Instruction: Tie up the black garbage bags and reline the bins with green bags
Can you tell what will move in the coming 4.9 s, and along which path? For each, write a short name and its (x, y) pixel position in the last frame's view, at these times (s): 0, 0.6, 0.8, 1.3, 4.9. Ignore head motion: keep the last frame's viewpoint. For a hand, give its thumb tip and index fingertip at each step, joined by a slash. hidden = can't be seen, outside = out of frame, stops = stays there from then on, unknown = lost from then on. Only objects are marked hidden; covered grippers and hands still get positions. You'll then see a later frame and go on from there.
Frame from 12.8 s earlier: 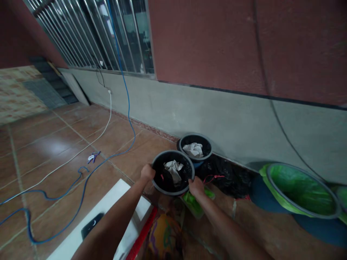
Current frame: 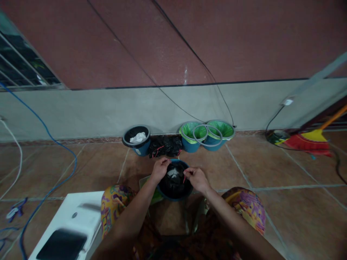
left hand: (169, 160)/(172, 163) (167, 158)/(169, 162) (171, 158)/(174, 162) (175, 174)/(177, 161) (179, 175)/(180, 176)
right hand: (185, 172)/(183, 176) (184, 164)/(187, 170) (180, 168)/(178, 161) unknown

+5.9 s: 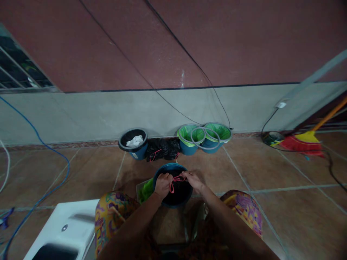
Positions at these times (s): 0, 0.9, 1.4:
right hand: (182, 172)/(181, 177) (188, 171)/(189, 176) (172, 169)/(172, 167)

